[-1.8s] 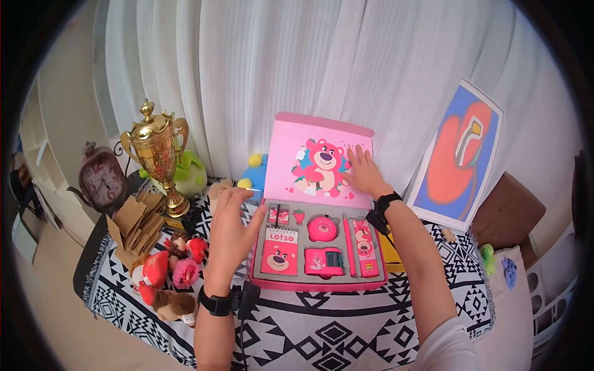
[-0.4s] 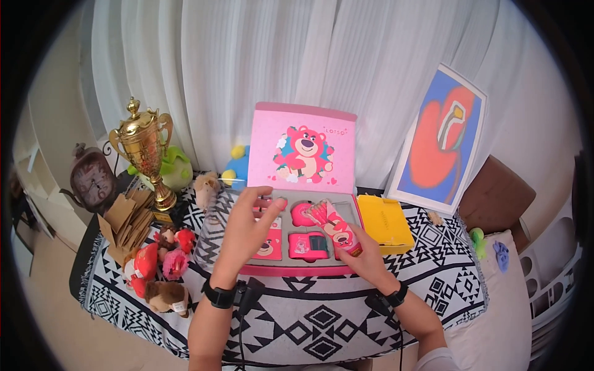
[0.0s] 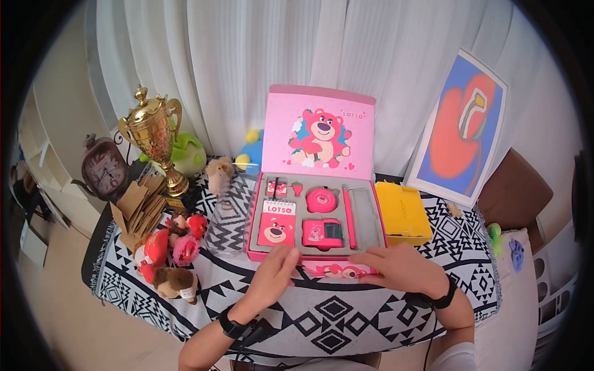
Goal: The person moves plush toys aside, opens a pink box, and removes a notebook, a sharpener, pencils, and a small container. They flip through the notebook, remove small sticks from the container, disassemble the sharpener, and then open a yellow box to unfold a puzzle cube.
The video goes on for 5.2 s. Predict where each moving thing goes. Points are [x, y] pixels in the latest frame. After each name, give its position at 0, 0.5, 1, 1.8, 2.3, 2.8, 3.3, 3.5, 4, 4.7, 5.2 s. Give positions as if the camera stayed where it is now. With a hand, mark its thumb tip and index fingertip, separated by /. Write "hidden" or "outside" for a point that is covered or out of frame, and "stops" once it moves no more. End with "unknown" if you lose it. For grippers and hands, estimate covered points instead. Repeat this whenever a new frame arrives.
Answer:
pink bear-print pencil sleeve: [340, 272] [342, 273] [398, 270] [356, 273] [393, 277] [377, 277] stops
bunch of pink pencils: [303, 268] [307, 276] [308, 275] [306, 281] [314, 282] [302, 280] stops
pink crank pencil sharpener: [322, 234] [322, 234] [322, 234] [322, 234] [322, 234] [322, 234] [317, 233] [316, 234] [323, 227] [333, 221] [349, 311]
left hand: [294, 251]/[297, 259] [319, 291]/[316, 264] [301, 284]/[296, 277] [309, 284]/[309, 272] [311, 295]/[310, 277] [326, 332]/[326, 327] [322, 319]/[322, 316] [322, 319]/[322, 316] [322, 315]/[322, 312] [320, 317]/[322, 313] [318, 303]/[320, 301]
right hand: [363, 282]/[352, 257] [369, 278]/[365, 265] [415, 273]/[417, 264] [382, 281]/[383, 268] [407, 281]/[410, 271] [375, 255]/[377, 235] [326, 249]/[321, 220] [324, 247]/[322, 222] [324, 236]/[329, 207] [336, 237]/[341, 201] [356, 325]/[349, 294]

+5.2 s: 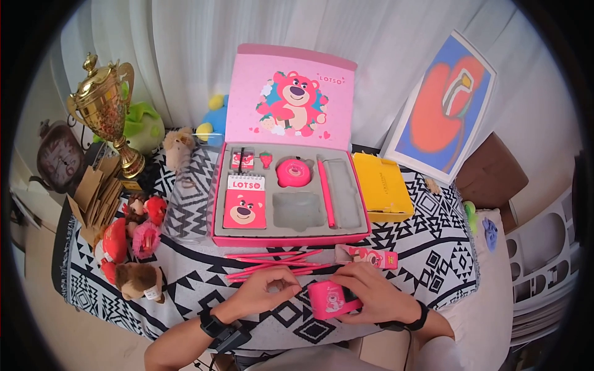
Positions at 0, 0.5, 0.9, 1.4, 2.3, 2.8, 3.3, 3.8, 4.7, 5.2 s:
Lotso spiral notebook: [245, 202] [245, 202] [245, 202] [242, 202] [235, 193] [218, 301] [191, 272] stops
banded pack of pink erasers: [242, 161] [242, 161] [242, 161] [242, 161] [242, 161] [242, 161] [242, 161] [241, 161] [284, 262] [276, 266]
left hand: [298, 292]/[299, 289] [294, 286]/[294, 285] [301, 303]/[300, 303] [302, 307]/[302, 305] [302, 305]/[301, 302] [298, 301]/[296, 292] [300, 307]/[299, 303] [301, 305]/[299, 303] [301, 306]/[298, 303] [303, 315]/[295, 317]
right hand: [342, 314]/[332, 281] [332, 316]/[322, 269] [274, 235]/[264, 208] [252, 223]/[250, 206] [285, 195]/[255, 176] [231, 314]/[211, 309] [230, 269]/[212, 251] [244, 171]/[245, 162] [288, 270]/[294, 259] [339, 200]/[344, 201]

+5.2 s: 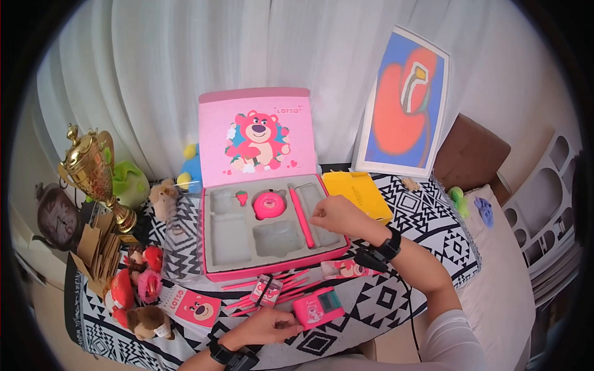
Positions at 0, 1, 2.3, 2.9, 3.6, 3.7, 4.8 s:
long thick pink pen: [302, 217] [304, 218] [355, 295] stops
round pink container: [269, 205] [269, 205] [274, 205] [273, 202] [313, 202] [339, 229] [390, 281]
left hand: [300, 331]/[295, 334] [297, 331]/[294, 330] [267, 220]/[276, 197] [259, 216]/[279, 192] [313, 227]/[304, 183] [336, 253]/[333, 207] [235, 202]/[237, 186]
right hand: [313, 222]/[318, 221] [294, 208]/[305, 216] [361, 266]/[356, 260] [350, 261]/[346, 261] [365, 254]/[356, 244] [372, 252]/[359, 236] [400, 283]/[391, 267]

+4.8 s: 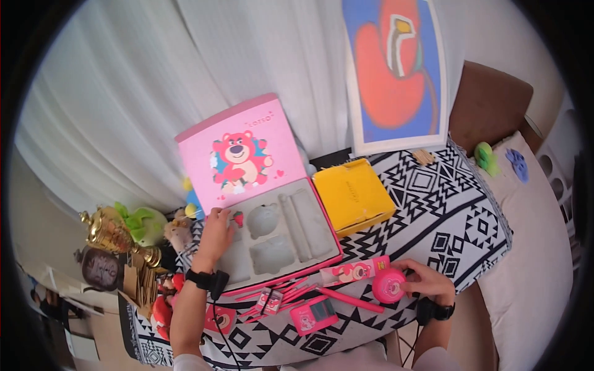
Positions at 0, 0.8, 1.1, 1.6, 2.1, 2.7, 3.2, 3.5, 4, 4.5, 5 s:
round pink container: [389, 286] [375, 287] stops
small strawberry eraser: [239, 219] hidden hidden [341, 274] hidden hidden hidden hidden hidden hidden hidden
left hand: [230, 226]/[229, 211] [239, 222]/[238, 217] [235, 218]/[234, 217] [334, 288]/[341, 279] [301, 278]/[305, 260] [328, 244]/[326, 219] [369, 219]/[372, 199] [365, 226]/[371, 213] [356, 217]/[371, 195] [354, 206]/[365, 184] [354, 224]/[356, 195]
right hand: [400, 288]/[394, 267] [395, 268]/[387, 260] [402, 263]/[394, 260] [356, 294]/[349, 273] [362, 258]/[360, 249] [375, 224]/[372, 217] [387, 216]/[381, 210] [385, 217]/[383, 212] [385, 231]/[385, 228] [393, 245]/[394, 240] [373, 220]/[382, 221]

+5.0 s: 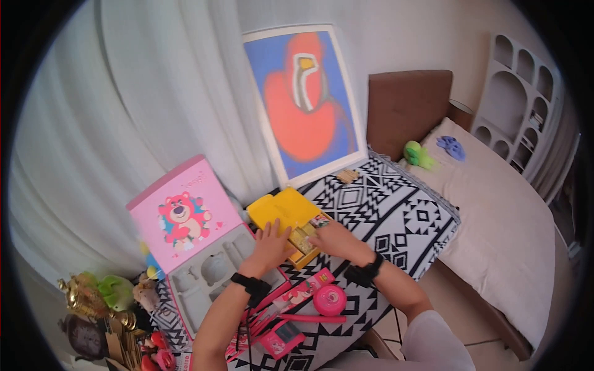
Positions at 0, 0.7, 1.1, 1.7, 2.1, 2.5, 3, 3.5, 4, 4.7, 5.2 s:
flat yellow clear packet: [303, 239] [307, 246] [355, 221] [381, 229] stops
small colorful printed pack: [319, 222] [319, 222] [319, 222] [320, 220] [317, 221] [314, 222] [327, 218] [357, 214] [355, 232] stops
small yellow rectangular box: hidden hidden hidden hidden hidden hidden hidden hidden hidden [308, 235] [360, 199]
left hand: [294, 252]/[289, 227] [298, 260]/[280, 224] [302, 257]/[279, 225] stops
right hand: [308, 244]/[318, 243] [295, 235]/[309, 225] [349, 228]/[363, 213] [323, 229]/[331, 224] [325, 228]/[324, 219] [317, 227]/[327, 212] [336, 209]/[349, 205] [362, 214]/[373, 208] [296, 251]/[300, 242] [306, 243]/[313, 233] [357, 210]/[361, 210]

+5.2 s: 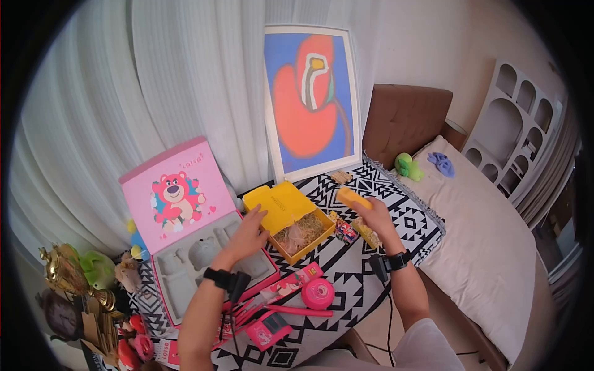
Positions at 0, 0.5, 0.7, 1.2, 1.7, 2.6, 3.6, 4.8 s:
pink crank pencil sharpener: [268, 330] [268, 330] [268, 330] [268, 330] [268, 330] [244, 321] [262, 332] [261, 332]
round pink container: [317, 293] [317, 293] [317, 293] [316, 295] [316, 282] stops
small yellow rectangular box: [354, 199] [353, 212] [345, 222] stops
left hand: [266, 233]/[264, 212] [265, 321]/[259, 297] outside/[251, 362] outside [237, 366]/[230, 366] [248, 342]/[233, 305] [267, 348]/[249, 315] [271, 347]/[247, 316]
right hand: [352, 209]/[355, 209] [358, 216]/[363, 212] [346, 237]/[343, 223] [317, 308]/[307, 284] [315, 295]/[309, 265] [261, 329]/[236, 333] [260, 338]/[238, 313] [251, 327]/[239, 314]

